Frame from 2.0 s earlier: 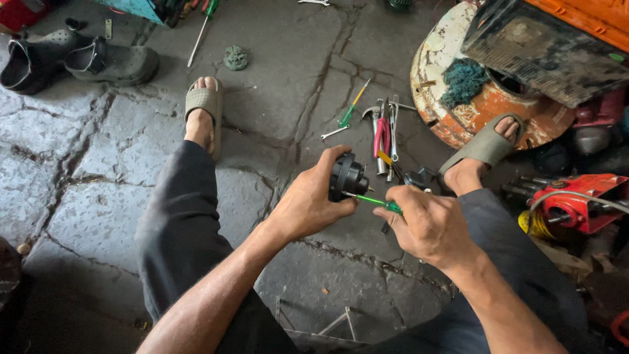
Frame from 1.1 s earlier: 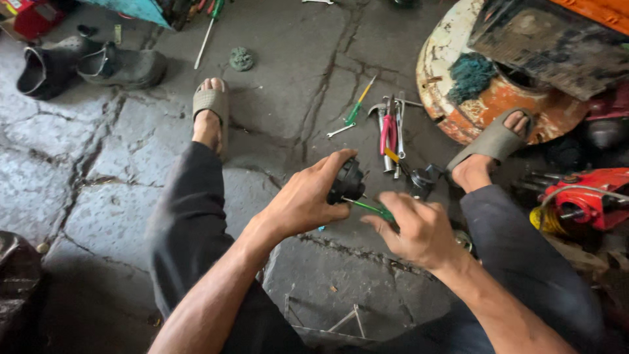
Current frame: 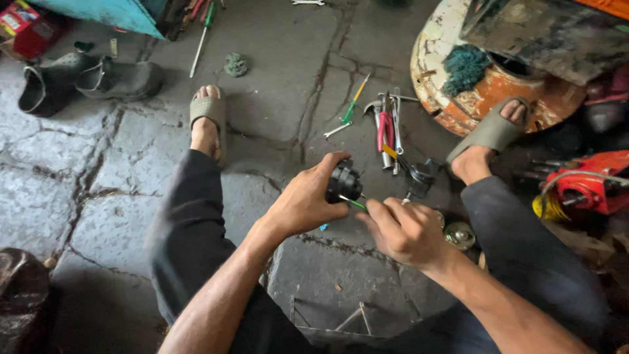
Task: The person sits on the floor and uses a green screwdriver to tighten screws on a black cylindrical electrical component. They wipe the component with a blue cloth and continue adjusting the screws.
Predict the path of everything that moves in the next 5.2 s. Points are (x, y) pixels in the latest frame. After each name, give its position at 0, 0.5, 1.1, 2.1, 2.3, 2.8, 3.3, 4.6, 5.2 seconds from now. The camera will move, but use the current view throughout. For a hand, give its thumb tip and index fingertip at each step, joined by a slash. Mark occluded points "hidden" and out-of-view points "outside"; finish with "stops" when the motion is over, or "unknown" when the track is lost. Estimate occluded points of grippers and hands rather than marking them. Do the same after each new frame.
black round electric horn: (344, 183) (345, 184) (346, 183) (345, 185) (345, 188) (343, 189) (344, 200) (341, 193) (329, 207)
small green screwdriver: (363, 207) (369, 207) (365, 205) (367, 207) (362, 208) (359, 209) (353, 219) (358, 213) (350, 215)
left hand: (340, 208)/(342, 157) (346, 207)/(347, 155) (346, 207)/(346, 157) (345, 210)/(347, 161) (346, 209)/(350, 158) (342, 211)/(346, 162) (342, 221)/(348, 174) (343, 216)/(344, 167) (341, 226)/(326, 200)
right hand: (366, 217)/(375, 209) (368, 215)/(378, 208) (369, 212)/(374, 203) (367, 214)/(376, 210) (362, 216)/(372, 216) (362, 214)/(372, 218) (356, 220)/(367, 237) (358, 220)/(374, 223) (353, 220)/(369, 220)

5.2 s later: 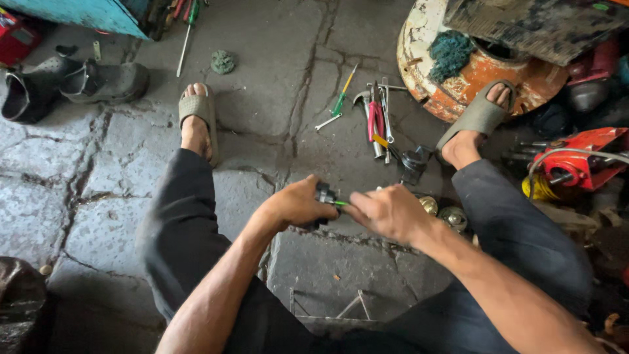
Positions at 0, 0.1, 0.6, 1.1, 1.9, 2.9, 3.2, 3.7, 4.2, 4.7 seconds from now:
black round electric horn: (322, 198) (322, 187) (258, 182) (277, 196) (320, 207) (340, 198) (341, 197) (336, 190) stops
small green screwdriver: (344, 204) (343, 192) (362, 178) (340, 188) (404, 172) (412, 180) (416, 178) (422, 169) (443, 150) (442, 151)
left hand: (335, 215)/(319, 191) (332, 204)/(313, 179) (269, 204)/(269, 157) (246, 185)/(294, 166) (286, 188)/(343, 169) (328, 206)/(344, 166) (330, 206)/(341, 162) (329, 200)/(336, 154) (331, 195)/(338, 152) (319, 177)/(340, 151)
right hand: (347, 208)/(363, 207) (347, 202)/(354, 196) (348, 177)/(351, 174) (340, 194)/(345, 187) (369, 194)/(370, 185) (389, 202)/(383, 182) (386, 207)/(387, 187) (420, 188)/(402, 150) (463, 173)/(474, 148) (462, 136)/(488, 102)

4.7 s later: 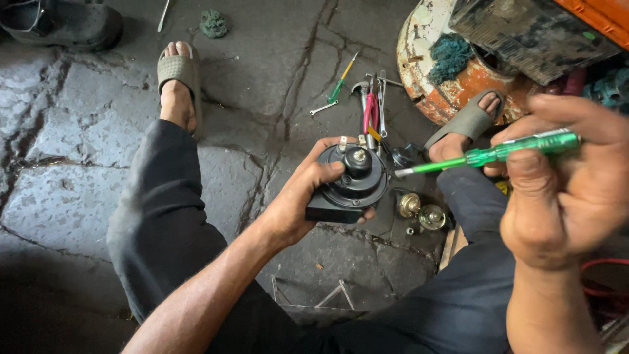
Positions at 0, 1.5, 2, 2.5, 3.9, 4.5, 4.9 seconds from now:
black round electric horn: (351, 181) (358, 194) (358, 196) (358, 196) (360, 198) stops
small green screwdriver: (486, 156) (428, 174) (430, 173) (433, 176) (434, 180) (432, 174) (430, 174)
left hand: (340, 167)/(358, 141) (350, 184)/(368, 159) (351, 186)/(368, 161) (351, 185)/(368, 162) (354, 189)/(370, 163) stops
right hand: (513, 144)/(543, 115) (437, 169)/(433, 123) (439, 165)/(439, 114) (433, 173)/(442, 127) (434, 179)/(441, 133) (431, 180)/(436, 133) (439, 184)/(434, 131)

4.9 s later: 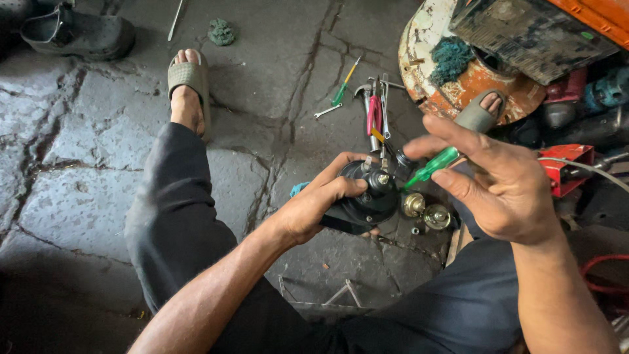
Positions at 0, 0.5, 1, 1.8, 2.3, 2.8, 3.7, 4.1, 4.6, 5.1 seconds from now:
black round electric horn: (366, 197) (368, 198) (360, 185) (353, 195) (354, 209) (360, 220) (350, 198) (354, 205) (353, 208) (349, 210)
small green screwdriver: (431, 167) (436, 168) (412, 194) (377, 199) (379, 212) (377, 224) (402, 221) (385, 212) (384, 210) (399, 225)
left hand: (360, 185)/(376, 163) (361, 187)/(378, 166) (372, 213)/(364, 156) (347, 222)/(371, 183) (347, 244)/(376, 214) (353, 257)/(383, 228) (354, 223)/(360, 166) (357, 229)/(363, 176) (353, 232)/(362, 180) (346, 234)/(355, 181)
right hand: (440, 176)/(435, 125) (426, 172)/(430, 131) (428, 208)/(418, 184) (382, 208)/(387, 209) (382, 221)/(387, 223) (385, 232)/(385, 251) (391, 227)/(400, 209) (385, 224)/(394, 207) (387, 222)/(394, 210) (390, 227)/(385, 215)

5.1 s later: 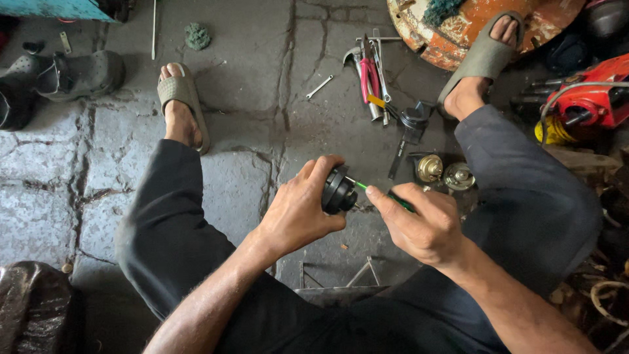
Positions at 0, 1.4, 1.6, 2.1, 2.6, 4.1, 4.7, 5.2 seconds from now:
black round electric horn: (337, 192) (333, 181) (338, 180) (348, 196) (360, 168) (331, 146) (345, 167) (338, 150)
small green screwdriver: (391, 198) (384, 188) (387, 184) (401, 191) (375, 197) (381, 172) (378, 178) (385, 173)
left hand: (339, 217)/(338, 159) (346, 212)/(347, 151) (350, 210)/(341, 147) (316, 186)/(338, 140) (360, 202)/(359, 148) (354, 179)/(341, 147) (369, 204)/(348, 144) (371, 185)/(356, 158)
right hand: (384, 202)/(371, 190) (376, 194)/(374, 181) (381, 192)/(376, 179) (371, 209)/(377, 184) (358, 203)/(373, 202) (380, 182)/(378, 164) (384, 184)/(390, 195) (384, 180)/(384, 166)

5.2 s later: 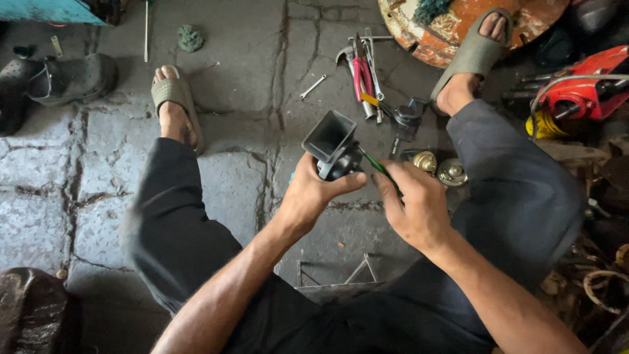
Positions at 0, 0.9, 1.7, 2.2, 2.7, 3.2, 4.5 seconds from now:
black round electric horn: (332, 147) (332, 148) (338, 146) (337, 146) (340, 148) (348, 156) (353, 163)
small green screwdriver: (379, 168) (366, 177) (373, 182) (374, 184) (373, 183) (367, 188) (373, 194)
left hand: (366, 180)/(351, 154) (357, 176)/(341, 151) (359, 180)/(339, 143) (360, 178)/(340, 137) (361, 179)/(342, 143) (360, 187)/(348, 142) (363, 187)/(352, 128)
right hand: (378, 175)/(378, 161) (368, 189)/(367, 164) (372, 192)/(373, 188) (362, 200)/(373, 183) (369, 192)/(376, 194) (373, 195)/(379, 209) (372, 199)/(373, 201)

